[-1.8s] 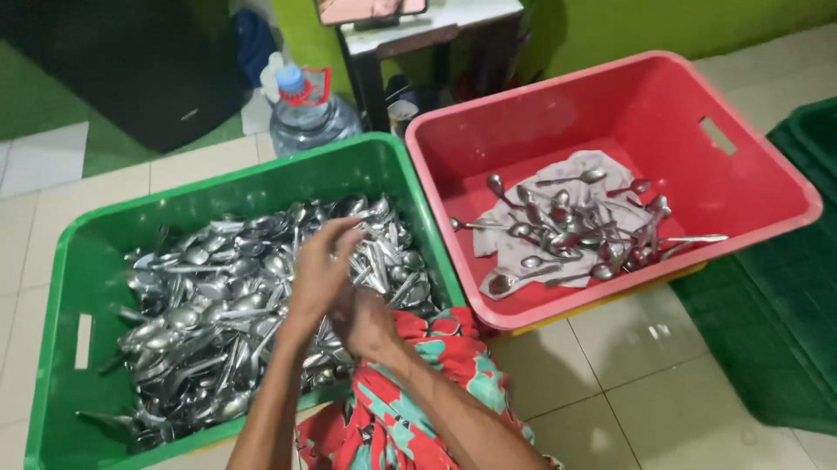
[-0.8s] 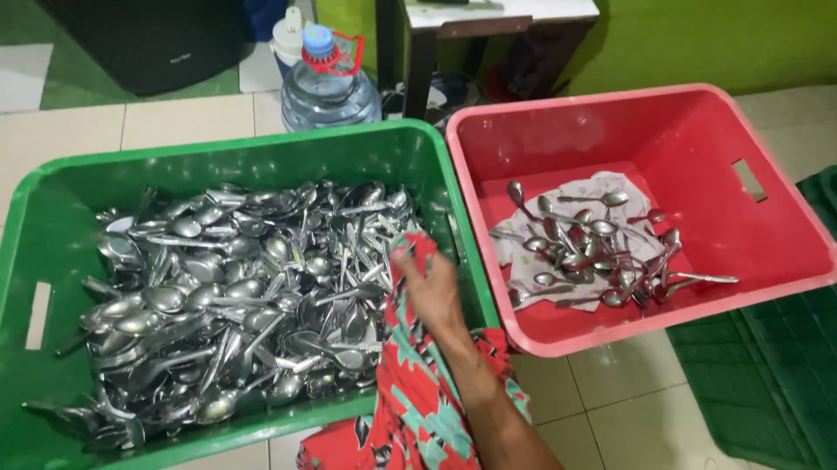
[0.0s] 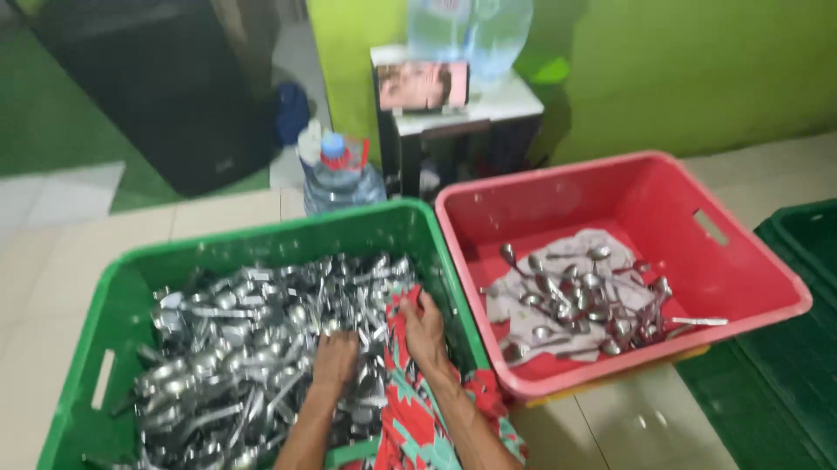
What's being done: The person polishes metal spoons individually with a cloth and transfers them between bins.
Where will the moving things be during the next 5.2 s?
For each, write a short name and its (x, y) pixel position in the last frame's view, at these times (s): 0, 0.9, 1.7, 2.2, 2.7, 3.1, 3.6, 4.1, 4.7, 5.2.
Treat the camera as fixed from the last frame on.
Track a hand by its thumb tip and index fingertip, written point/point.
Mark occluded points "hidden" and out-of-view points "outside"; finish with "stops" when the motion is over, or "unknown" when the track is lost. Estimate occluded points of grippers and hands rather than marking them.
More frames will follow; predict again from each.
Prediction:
red floral cloth: (418, 398) (425, 427) (429, 437) (427, 457) (425, 442) (430, 449) (421, 443) (425, 446) (426, 443) (429, 432)
metal spoon: hidden (370, 329) (361, 324) (365, 338) (381, 334) (377, 330) (337, 322) (335, 345) (368, 329) (363, 335)
left hand: (350, 351)/(350, 340) (361, 333)/(365, 350) (356, 337)/(360, 344) (371, 347)/(374, 346) (373, 344)/(373, 351) (374, 340)/(376, 347) (348, 336)/(350, 341) (325, 337)/(322, 331) (356, 337)/(358, 342) (353, 350)/(360, 332)
right hand: (406, 300)/(405, 298) (401, 307)/(400, 294) (393, 321)/(401, 301) (382, 332)/(384, 319) (391, 327)/(397, 310) (389, 329)/(389, 313) (394, 316)/(394, 313) (376, 354)/(373, 342) (390, 321)/(394, 309) (419, 306)/(424, 296)

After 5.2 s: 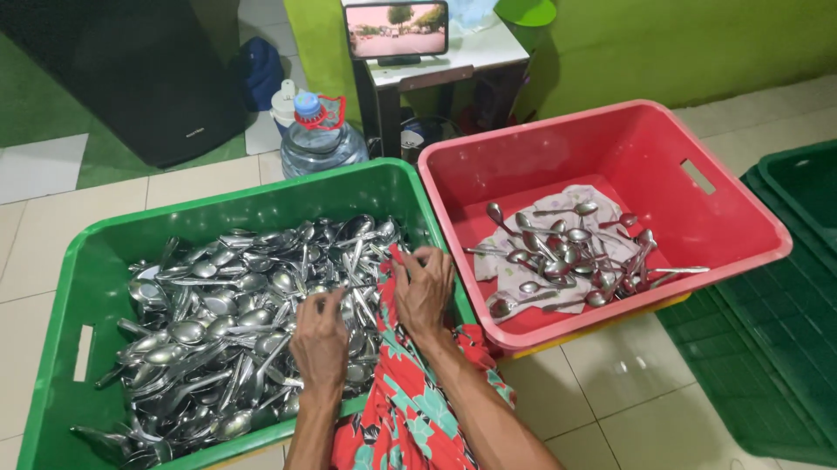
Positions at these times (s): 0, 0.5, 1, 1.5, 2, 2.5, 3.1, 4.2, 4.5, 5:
red floral cloth: (412, 385) (412, 395) (402, 385) (405, 391) (406, 398) (413, 393) (415, 406) (414, 376) (413, 374) (415, 389)
metal spoon: (343, 295) (346, 310) (367, 264) (387, 256) (344, 290) (334, 295) (321, 320) (290, 289) (303, 288) (327, 300)
left hand: (334, 310)/(339, 292) (337, 311)/(339, 300) (357, 308)/(347, 299) (369, 310)/(371, 316) (333, 291)/(357, 275) (318, 293)/(325, 279) (300, 295)/(299, 284) (307, 284)/(305, 269) (304, 293)/(287, 270) (342, 306)/(354, 304)
right hand: (399, 264)/(403, 253) (357, 321)/(362, 292) (365, 291)/(373, 294) (383, 272)/(387, 281) (352, 308)/(349, 323) (371, 285)/(372, 271) (351, 330)/(341, 318) (422, 296)/(407, 298) (406, 283)/(390, 266) (363, 290)/(364, 272)

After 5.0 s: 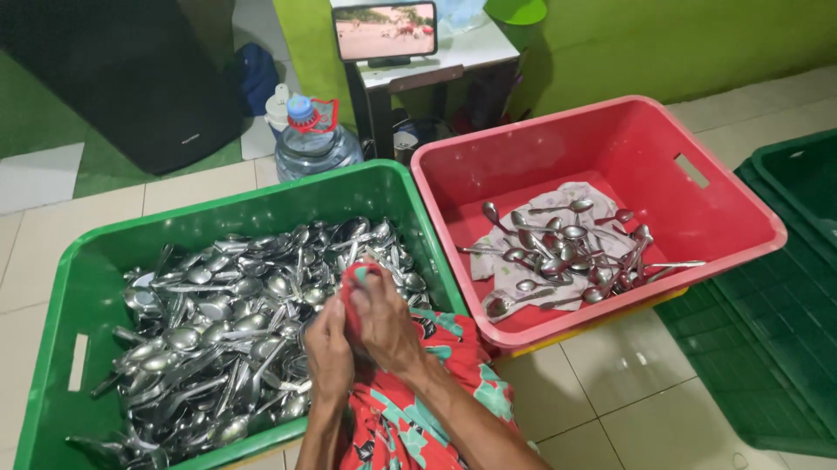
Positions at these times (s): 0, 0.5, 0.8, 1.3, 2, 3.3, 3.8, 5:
metal spoon: (323, 305) (350, 318) (359, 337) (340, 320) (309, 322) (306, 310) (323, 305) (308, 308)
left hand: (338, 310)/(351, 308) (353, 322)/(343, 296) (343, 310)/(349, 294) (319, 296)/(347, 276) (283, 285)/(309, 269) (283, 288)/(303, 267) (300, 295)/(335, 281) (280, 282)/(305, 285)
right hand: (358, 294)/(359, 275) (368, 284)/(367, 279) (357, 293)/(363, 287) (349, 306)/(350, 294) (341, 333)/(331, 323) (354, 308)/(349, 295) (338, 326)/(335, 302) (325, 346)/(321, 334)

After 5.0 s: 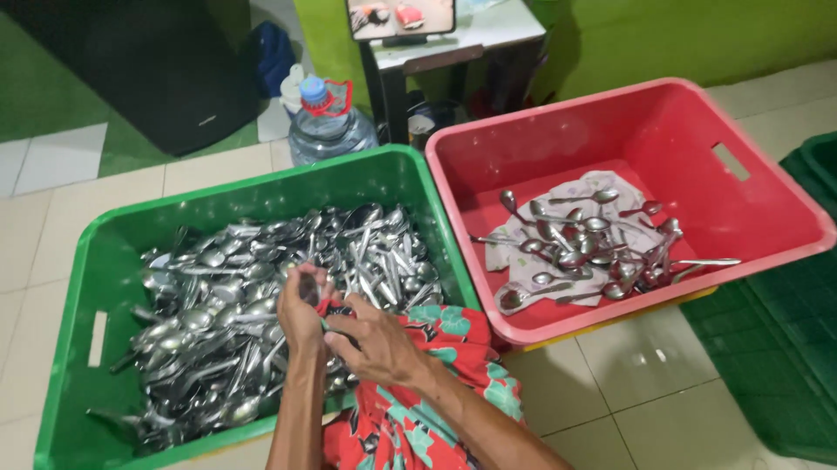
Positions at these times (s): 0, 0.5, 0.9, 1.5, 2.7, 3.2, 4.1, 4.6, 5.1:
red floral cloth: (425, 392) (416, 389) (426, 398) (438, 379) (431, 387) (404, 392) (415, 400) (411, 397) (412, 394)
metal spoon: (314, 296) (316, 295) (295, 270) hidden hidden hidden hidden hidden hidden
metal spoon: hidden hidden hidden hidden (365, 246) (336, 273) (357, 298) (357, 310) (354, 309)
left hand: (287, 269)/(312, 272) (292, 277)/(288, 275) (263, 277)/(262, 275) (390, 271)/(380, 255) (359, 277)/(365, 277) (316, 310)/(321, 318) (345, 325)/(342, 330) stops
right hand: (329, 336)/(326, 323) (339, 310)/(341, 294) (347, 332)/(352, 324) (355, 351)/(363, 343) (360, 329)/(362, 324) (369, 276)/(377, 254) (374, 282)/(378, 271) stops

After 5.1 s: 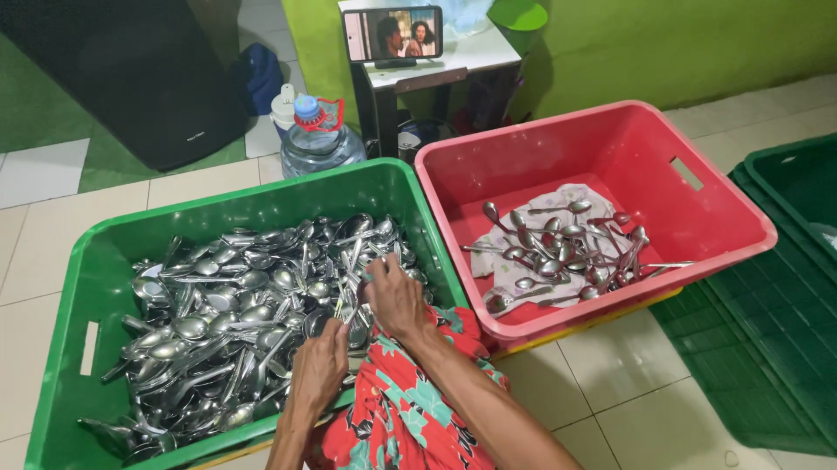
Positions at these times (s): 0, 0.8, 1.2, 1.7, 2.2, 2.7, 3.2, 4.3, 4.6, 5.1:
red floral cloth: (408, 392) (412, 381) (409, 366) (407, 380) (408, 358) (414, 383) stops
metal spoon: (353, 311) (317, 288) (310, 286) (362, 315) (335, 291) (362, 319) (367, 318) (375, 309) (378, 322) (372, 313)
left hand: (343, 328)/(340, 335) (308, 318)/(311, 327) (303, 316)/(311, 328) (351, 325)/(357, 345) (318, 327)/(333, 343) (354, 333)/(360, 350) (355, 332)/(362, 351) (364, 331)/(368, 318) (367, 335)/(372, 343) (363, 329)/(370, 340)
right hand: (371, 286)/(371, 273) (414, 259)/(401, 266) (432, 264)/(416, 269) (361, 279)/(365, 274) (418, 269)/(406, 262) (382, 283)/(385, 287) (391, 281)/(396, 294) (407, 269)/(397, 274) (397, 278)/(402, 289) (395, 284)/(396, 289)

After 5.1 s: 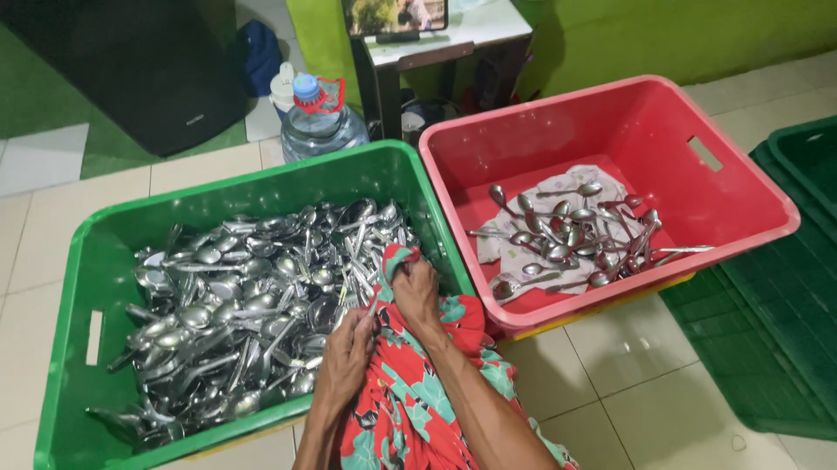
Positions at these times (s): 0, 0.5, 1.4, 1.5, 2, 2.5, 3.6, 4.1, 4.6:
metal spoon: (374, 300) (368, 256) (308, 280) (307, 290) (362, 301) (365, 295) (347, 251) (292, 272) (299, 263)
left hand: (365, 317)/(372, 328) (337, 303)/(336, 316) (296, 263)/(304, 255) (299, 270)/(310, 263) (347, 312)/(360, 324) (355, 319)/(366, 336) (335, 293)/(319, 276) (269, 252)/(308, 271) (307, 267)/(338, 274)
right hand: (397, 269)/(398, 275) (378, 291)/(370, 299) (351, 310)/(342, 316) (361, 295)/(352, 299) (386, 273)/(384, 278) (385, 276)/(377, 284) (371, 289)/(364, 294) (335, 316)/(322, 305) (349, 308)/(341, 311)

